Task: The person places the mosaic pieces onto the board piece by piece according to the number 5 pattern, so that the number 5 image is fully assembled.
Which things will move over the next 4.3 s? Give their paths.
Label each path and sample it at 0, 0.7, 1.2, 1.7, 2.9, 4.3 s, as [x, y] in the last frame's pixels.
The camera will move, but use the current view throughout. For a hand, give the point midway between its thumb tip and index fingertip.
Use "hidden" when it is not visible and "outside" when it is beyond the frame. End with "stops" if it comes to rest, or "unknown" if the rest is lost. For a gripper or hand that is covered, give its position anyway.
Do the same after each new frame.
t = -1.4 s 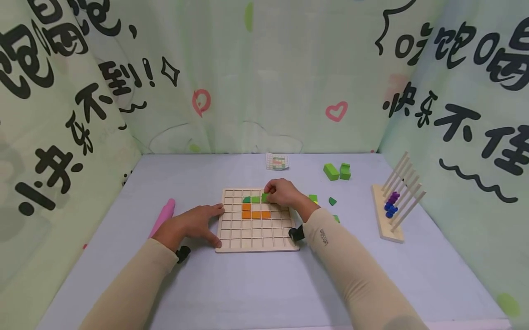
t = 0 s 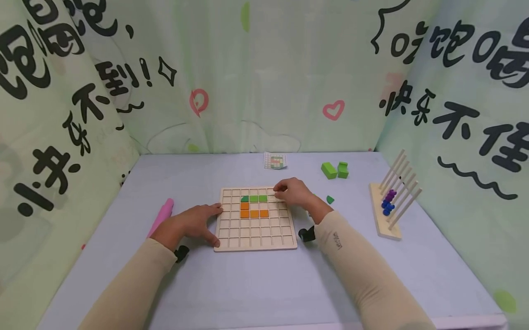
light green square tile: [311, 196] [311, 196] [311, 196] [312, 195] [277, 196] [271, 198]
right hand: [282, 192] [311, 192] [318, 195] [318, 196] [287, 192] [280, 194]

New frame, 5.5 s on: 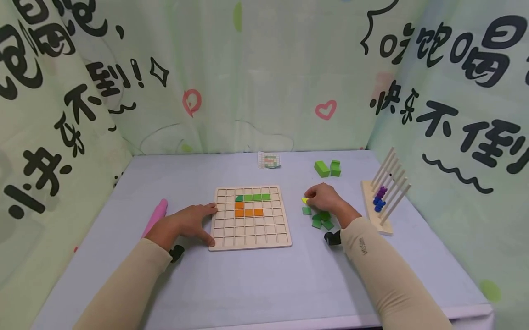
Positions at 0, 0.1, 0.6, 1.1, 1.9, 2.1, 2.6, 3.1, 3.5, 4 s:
yellow quarter-circle tile: [305, 200] [305, 200] [305, 200] [305, 197] [282, 200] [275, 204] [266, 211] stops
right hand: [312, 198] [312, 199] [312, 200] [308, 198] [288, 202] [281, 204] [274, 208] [273, 209] [273, 209] [285, 199]

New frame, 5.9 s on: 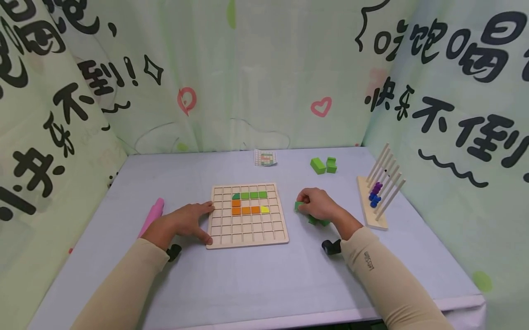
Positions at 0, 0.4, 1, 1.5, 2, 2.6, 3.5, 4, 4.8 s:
green square tile: [298, 205] [281, 211] [266, 216] stops
green square tile: [312, 221] hidden hidden hidden hidden hidden [311, 220] [310, 221] [291, 221]
right hand: [304, 205] [289, 209] [273, 214] [272, 215] [272, 215] [286, 210] [319, 218] [316, 222] [299, 218]

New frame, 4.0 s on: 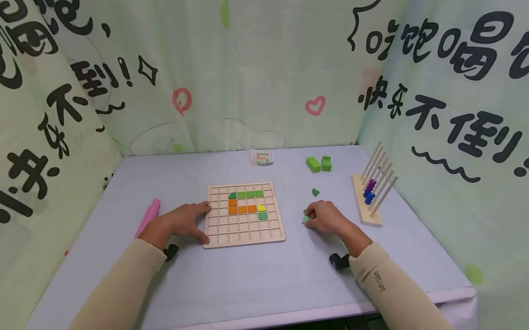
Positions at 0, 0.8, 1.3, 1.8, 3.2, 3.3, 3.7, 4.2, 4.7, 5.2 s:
green square tile: [306, 219] [288, 220] [267, 222] stops
dark green quarter-circle tile: [316, 192] [316, 192] [316, 192] [316, 192] [316, 192] [316, 192] [316, 192] [314, 190] [310, 190] [289, 197]
right hand: [312, 220] [295, 217] [274, 219] [269, 219] [292, 202] [300, 197] [320, 190] [324, 192] [318, 189] [294, 196]

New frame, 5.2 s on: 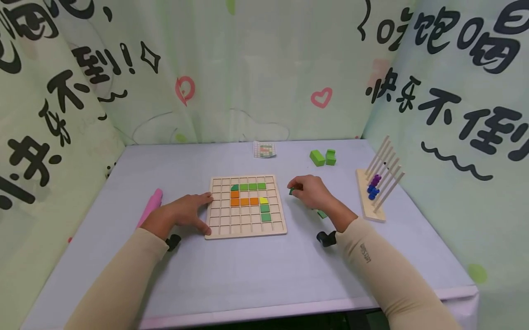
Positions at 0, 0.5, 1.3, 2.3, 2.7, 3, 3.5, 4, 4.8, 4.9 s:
dark green quarter-circle tile: [292, 192] [271, 216] [265, 226] stops
green square tile: hidden hidden hidden hidden [321, 207] [321, 207] [321, 201] [312, 195] [269, 212] [266, 215]
right hand: [297, 190] [279, 214] [272, 224] [311, 197] [327, 195] [329, 197] [328, 200] [320, 193] [280, 210] [275, 214]

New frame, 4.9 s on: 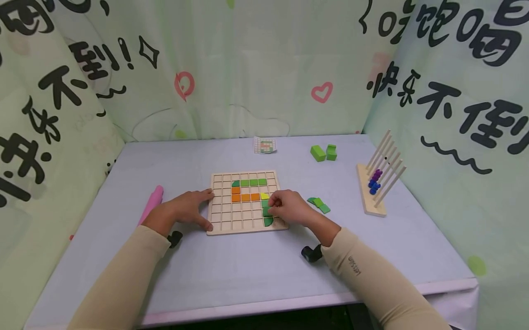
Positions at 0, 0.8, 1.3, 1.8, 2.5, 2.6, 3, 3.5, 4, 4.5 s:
green square tile: [267, 211] [258, 223] stops
green square tile: [325, 209] [325, 209] [325, 209] [325, 209] [325, 209] [325, 209] [325, 210] [326, 207] [311, 203] [283, 210]
right hand: [276, 209] [265, 219] [265, 221] [277, 212] [324, 203] [327, 203] [330, 208] [330, 205] [315, 201] [290, 208]

